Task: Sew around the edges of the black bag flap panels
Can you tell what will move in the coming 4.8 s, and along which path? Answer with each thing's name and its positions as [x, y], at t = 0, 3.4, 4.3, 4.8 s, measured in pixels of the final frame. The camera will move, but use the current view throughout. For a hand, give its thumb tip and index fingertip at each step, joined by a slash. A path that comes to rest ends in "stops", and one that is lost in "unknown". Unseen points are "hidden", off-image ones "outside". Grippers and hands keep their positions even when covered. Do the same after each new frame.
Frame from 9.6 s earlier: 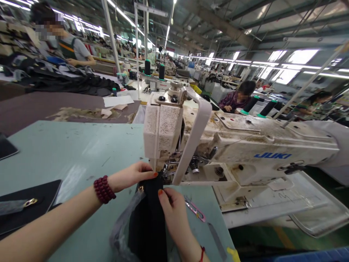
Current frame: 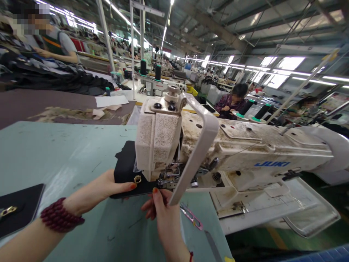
black bag flap panel with wrapped handle: [133, 182] [115, 213] [88, 216] [93, 211]
pink thread snips: [191, 217] [191, 217] [161, 202] [160, 202]
sewing machine handwheel: [335, 156] [330, 150] [335, 152] [335, 152]
left hand: [140, 184]/[141, 178] [140, 216]/[143, 227] [133, 196]/[136, 217] [130, 196]/[135, 215]
right hand: [156, 186]/[148, 199] [347, 143]/[331, 147] [164, 202]/[164, 204] [156, 201]/[158, 203]

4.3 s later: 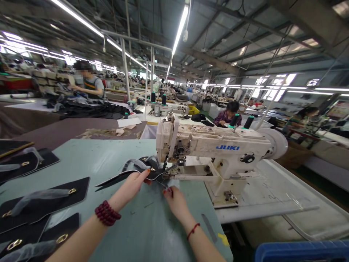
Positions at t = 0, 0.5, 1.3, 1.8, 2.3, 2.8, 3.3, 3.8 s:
black bag flap panel with wrapped handle: [130, 177] [132, 176] [142, 191] [132, 183] [129, 187] [129, 186] [132, 180] [133, 179]
pink thread snips: [167, 188] [166, 189] [185, 198] stops
left hand: [151, 169]/[152, 185] [150, 170]/[151, 184] [135, 197]/[140, 183] [146, 185]/[153, 171] [150, 186]/[153, 172] [150, 182]/[153, 170] [152, 177]/[154, 167] [154, 179]/[155, 169]
right hand: [169, 191]/[170, 194] [163, 190]/[165, 193] [149, 189]/[151, 186] [166, 184]/[160, 189] [165, 182]/[161, 197] [165, 181]/[161, 194] [165, 175]/[163, 189] [165, 177]/[160, 190]

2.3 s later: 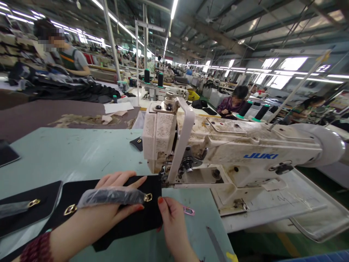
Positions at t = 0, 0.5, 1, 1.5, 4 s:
black bag flap panel with wrapped handle: [106, 210] [108, 206] [113, 197] [115, 194] [137, 187]
left hand: [139, 203]/[145, 181] [140, 197]/[145, 178] [143, 189]/[146, 172] [146, 190]/[148, 174] [138, 192]/[138, 190]
right hand: [161, 197]/[156, 213] [161, 194]/[156, 208] [161, 186]/[158, 202] [161, 188]/[155, 201] [159, 182]/[158, 200]

